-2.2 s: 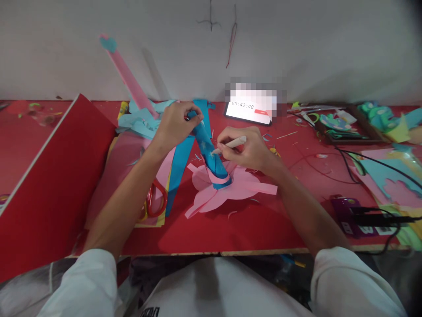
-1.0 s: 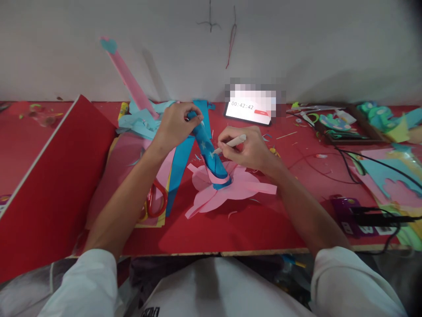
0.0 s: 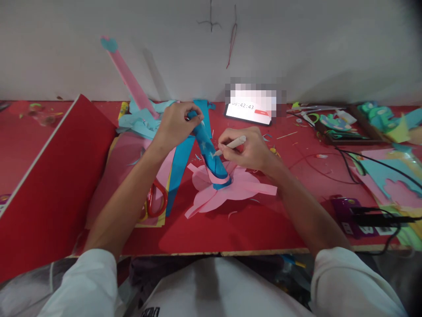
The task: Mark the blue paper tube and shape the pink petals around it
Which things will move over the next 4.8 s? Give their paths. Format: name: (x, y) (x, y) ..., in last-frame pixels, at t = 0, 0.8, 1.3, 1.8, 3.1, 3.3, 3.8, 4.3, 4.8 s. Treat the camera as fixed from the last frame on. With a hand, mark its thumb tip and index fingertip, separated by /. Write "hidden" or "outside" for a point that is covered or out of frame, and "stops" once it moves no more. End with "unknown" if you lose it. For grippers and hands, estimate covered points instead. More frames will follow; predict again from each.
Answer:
blue paper tube with pink flower base: (216, 166) (214, 166) (206, 159) (192, 146) (204, 144) (208, 146) (211, 149) stops
white marker pen: (231, 145) (229, 147) (243, 138) (306, 132) (261, 153) stops
right hand: (222, 149)/(225, 152) (218, 148)/(221, 153) (230, 134)/(229, 143) (304, 120)/(288, 128) (254, 148)/(252, 149) stops

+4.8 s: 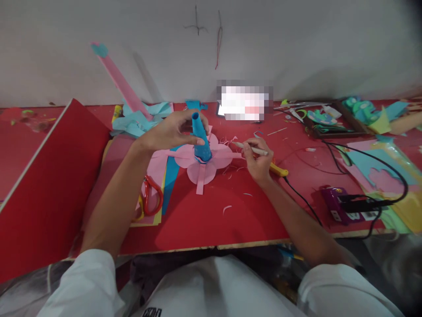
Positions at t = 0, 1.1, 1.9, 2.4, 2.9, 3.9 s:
left hand: (208, 146)/(205, 130) (212, 116)/(198, 114) unknown

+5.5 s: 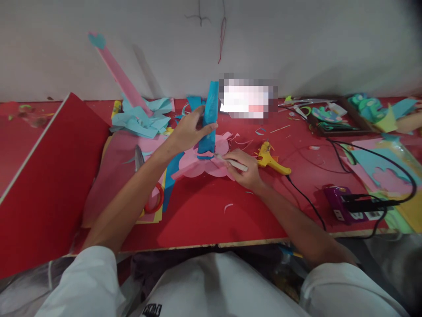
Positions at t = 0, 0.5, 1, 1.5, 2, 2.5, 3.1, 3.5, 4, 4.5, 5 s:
white marker pen: (233, 163) (226, 166) stops
right hand: (225, 162)/(220, 161) (221, 165)/(214, 159) (219, 165)/(211, 160) (221, 164)/(214, 158) (219, 166)/(212, 161) (220, 164)/(213, 158) (219, 165)/(213, 159) (219, 166)/(212, 159) (220, 165)/(214, 159) stops

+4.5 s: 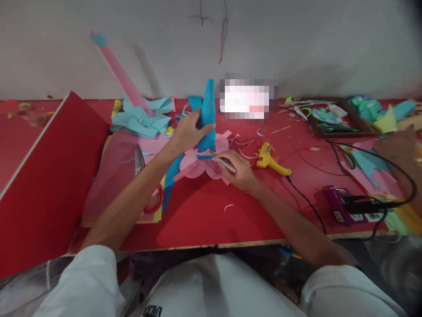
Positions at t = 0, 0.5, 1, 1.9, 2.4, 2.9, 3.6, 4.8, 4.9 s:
white marker pen: (225, 164) (226, 164) (226, 164) (225, 164) (226, 163) (226, 164) (239, 155) (234, 146) (232, 143)
left hand: (212, 126)/(207, 123) (213, 126)/(207, 124) (213, 126)/(206, 124) (212, 126)/(205, 125) (213, 126)/(206, 124) (212, 126)/(207, 123) (213, 122)/(209, 119) (204, 155)/(200, 140) (204, 155)/(201, 142)
right hand: (220, 165)/(215, 159) (221, 165)/(215, 159) (220, 165)/(216, 160) (219, 166)/(214, 159) (222, 166)/(217, 160) (221, 166)/(216, 160) (235, 158)/(232, 151) (223, 155)/(221, 148) (222, 155)/(220, 147)

